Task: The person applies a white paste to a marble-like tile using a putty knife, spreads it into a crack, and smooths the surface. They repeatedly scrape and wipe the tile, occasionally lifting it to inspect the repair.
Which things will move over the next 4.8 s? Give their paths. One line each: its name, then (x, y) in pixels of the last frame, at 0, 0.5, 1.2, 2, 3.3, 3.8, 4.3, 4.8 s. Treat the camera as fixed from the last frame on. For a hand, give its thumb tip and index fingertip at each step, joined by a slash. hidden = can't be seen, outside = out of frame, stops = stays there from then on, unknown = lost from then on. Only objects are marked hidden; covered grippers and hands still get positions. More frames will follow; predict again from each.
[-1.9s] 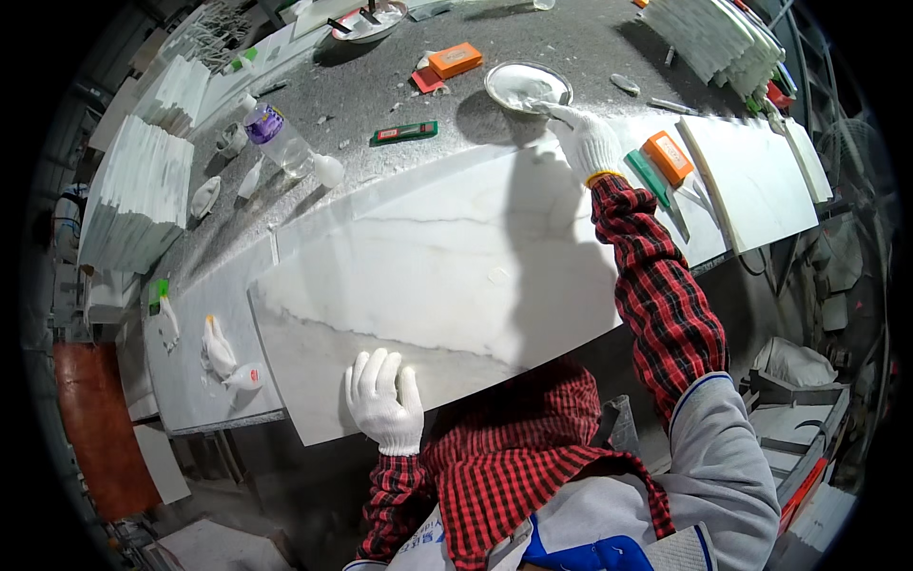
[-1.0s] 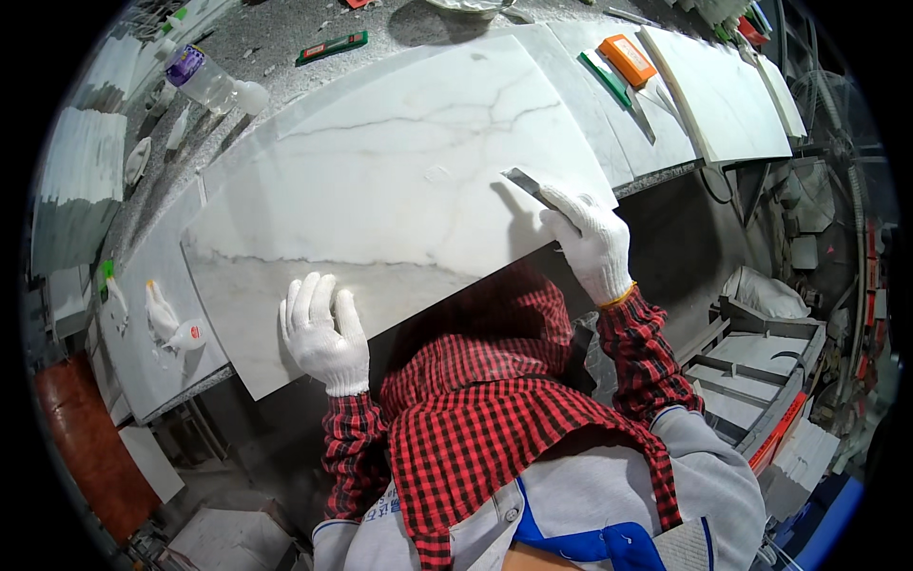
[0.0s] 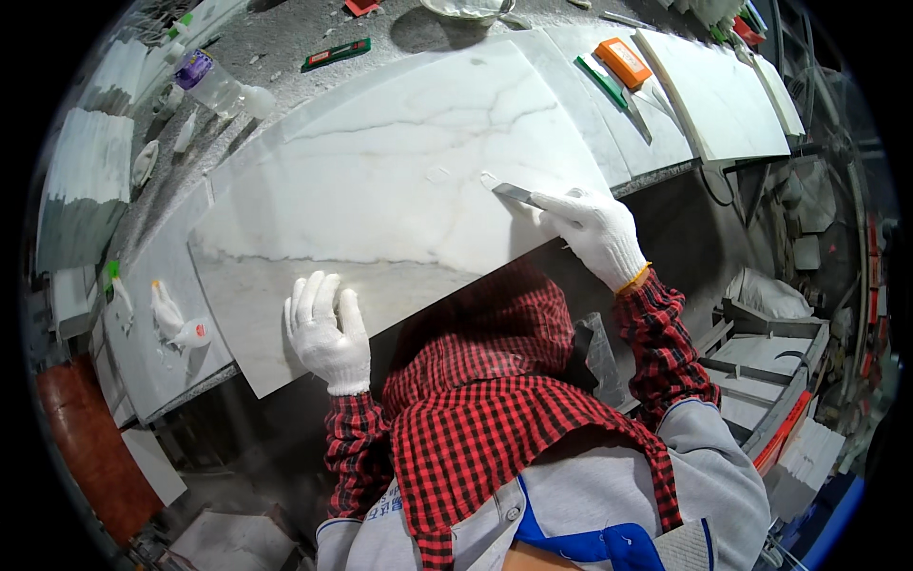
flat metal scraper blade: (518, 194) (514, 195) (522, 193) (565, 130) stops
small white glue bottle with red label: (193, 334) (193, 334) (195, 328) (333, 280) (416, 225) (418, 223) (423, 226) (459, 218)
left hand: (342, 293)/(333, 281) (220, 389)/(207, 402) (216, 330)/(198, 342) (335, 287)/(328, 279) (412, 226)/(398, 238) (410, 223)/(399, 235) (415, 229)/(405, 239) (450, 228)/(429, 239)
right hand: (552, 216)/(540, 196) (547, 219)/(537, 199) (558, 213)/(547, 191) (576, 150)/(582, 131) stops

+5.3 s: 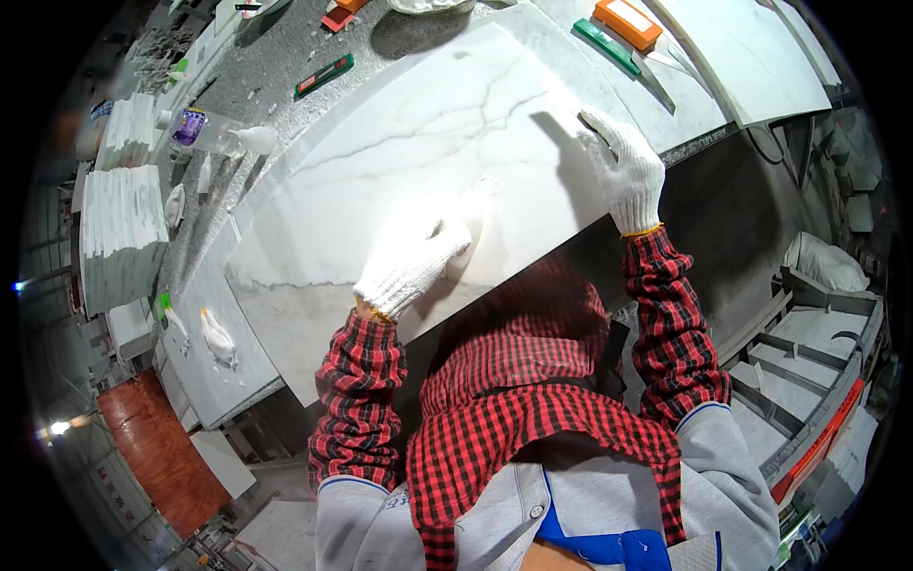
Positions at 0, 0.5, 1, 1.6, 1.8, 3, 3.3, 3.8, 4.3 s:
flat metal scraper blade: (572, 108) (574, 110) (573, 101) (576, 103) (576, 102) (539, 66) outside (467, 1) (477, 14)
small white glue bottle with red label: (459, 224) (459, 233) (282, 289) (226, 346) stops
left hand: (460, 236)/(450, 238) (462, 235)/(459, 235) (299, 293)/(300, 277) (234, 340)/(230, 343) (237, 337)/(235, 337) (285, 367)/(263, 376) (289, 364)/(270, 370) (292, 368)/(277, 370) (296, 360)/(272, 364)
right hand: (583, 134)/(588, 113) (587, 135)/(590, 113) (589, 136)/(591, 110) (591, 132)/(594, 108) (596, 132)/(598, 109) (576, 82)/(567, 69) (508, 10)/(503, 5) (483, 1)/outside (506, 24)/(497, 16)

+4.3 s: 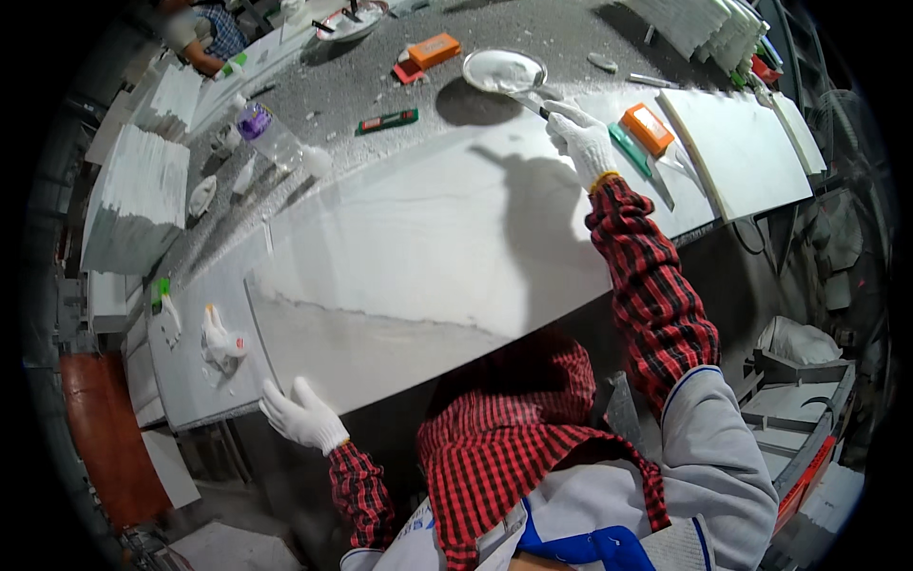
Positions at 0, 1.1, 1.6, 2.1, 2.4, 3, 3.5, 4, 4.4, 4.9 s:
flat metal scraper blade: (531, 104) (566, 192) (566, 192) (566, 193) (565, 193) (565, 193) (566, 194) (565, 192) (572, 188) (574, 189)
left hand: (297, 382)/(271, 381) (498, 302)/(484, 253) (482, 286)/(453, 239) (479, 279)/(445, 232) (515, 284)/(485, 227) (537, 290)/(506, 227) (520, 279)/(503, 233) (505, 282)/(492, 238) (575, 308)/(566, 258) (535, 274)/(511, 220)
right hand: (552, 119)/(545, 109) (590, 210)/(588, 191) (590, 210)/(587, 193) (589, 211)/(588, 194) (589, 210)/(587, 194) (587, 212)/(584, 196) (588, 213)/(586, 196) (588, 212)/(585, 196) (596, 210)/(596, 189) (595, 209)/(595, 190)

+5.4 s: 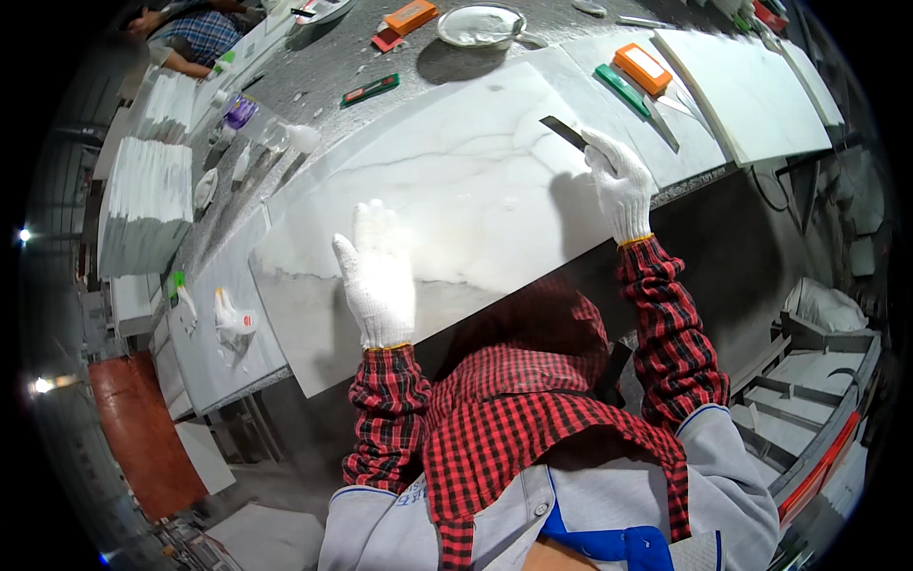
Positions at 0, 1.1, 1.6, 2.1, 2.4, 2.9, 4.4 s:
flat metal scraper blade: (564, 133) (419, 191) (435, 174) (567, 181) (564, 188) (528, 195) (522, 200)
left hand: (339, 236)/(363, 205) (336, 276)/(397, 227) (327, 286)/(385, 233) (554, 268)/(535, 212) (479, 235)/(443, 190) unknown
right hand: (586, 154)/(582, 131) (449, 217)/(441, 195) (464, 196)/(457, 180) (586, 201)/(589, 191) (578, 208)/(580, 188) (545, 220)/(540, 192) (534, 224)/(534, 195)

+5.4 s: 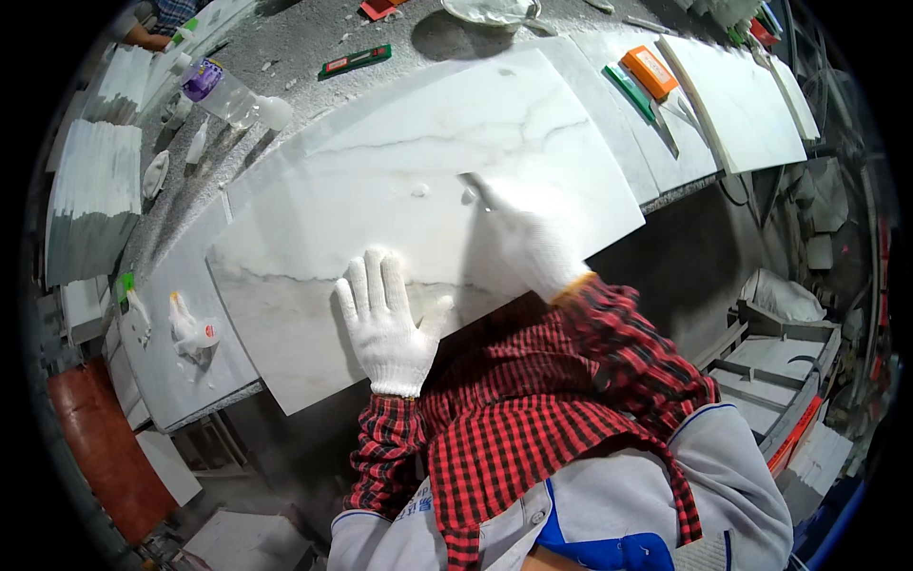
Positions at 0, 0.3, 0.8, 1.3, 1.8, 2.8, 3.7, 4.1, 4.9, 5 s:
flat metal scraper blade: (478, 190) (504, 185) (563, 158) (558, 165) (558, 162) (530, 174) (465, 189) (433, 185) (516, 25) (518, 66)
left hand: (445, 298)/(386, 253) (445, 299)/(387, 254) (466, 235)/(443, 186) (281, 424)/(264, 418) (403, 288)/(341, 258) (349, 170)/(330, 143) (319, 170)/(349, 142) (343, 157)/(380, 134) (350, 231)/(336, 203) (343, 236)/(327, 208)
right hand: (492, 215)/(481, 176) (507, 217)/(491, 175) (569, 194)/(572, 163) (570, 194)/(574, 167) (569, 194)/(573, 167) (558, 194)/(547, 178) (496, 182)/(490, 186) (458, 174)/(458, 177) (543, 27)/(548, 34) (532, 65)/(531, 71)

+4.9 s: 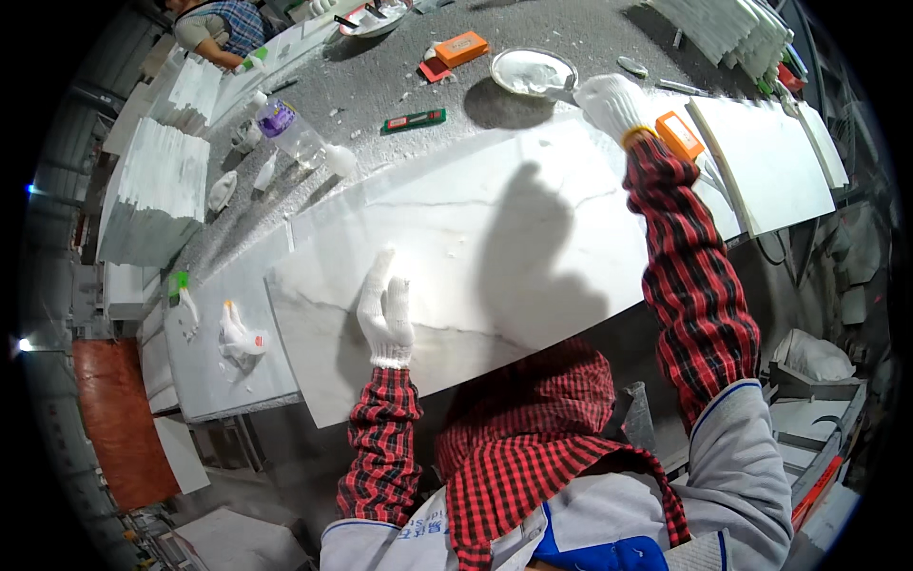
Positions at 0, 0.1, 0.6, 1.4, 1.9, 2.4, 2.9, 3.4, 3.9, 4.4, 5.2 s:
flat metal scraper blade: (556, 94) (557, 135) (493, 230) (576, 124) (534, 232) (498, 247) (549, 221) (597, 196) (582, 252) (479, 336) (500, 333)
left hand: (398, 276)/(389, 250) (392, 279)/(380, 253) (437, 204)/(438, 177) (503, 253)/(479, 211) (416, 238)/(424, 211) (456, 217)/(463, 193) (530, 283)/(523, 244) (320, 371)/(291, 361) (295, 410)/(295, 403) (340, 402)/(328, 392) (429, 405)/(424, 391)
right hand: (580, 97)/(585, 103) (568, 136)/(568, 140) (518, 212)/(515, 213) (596, 130)/(594, 135) (567, 227)/(561, 231) (524, 239)/(522, 239) (574, 83)/(577, 86) (621, 214)/(619, 209) (608, 270)/(607, 257) (518, 344)/(509, 335) (517, 360)/(516, 358)

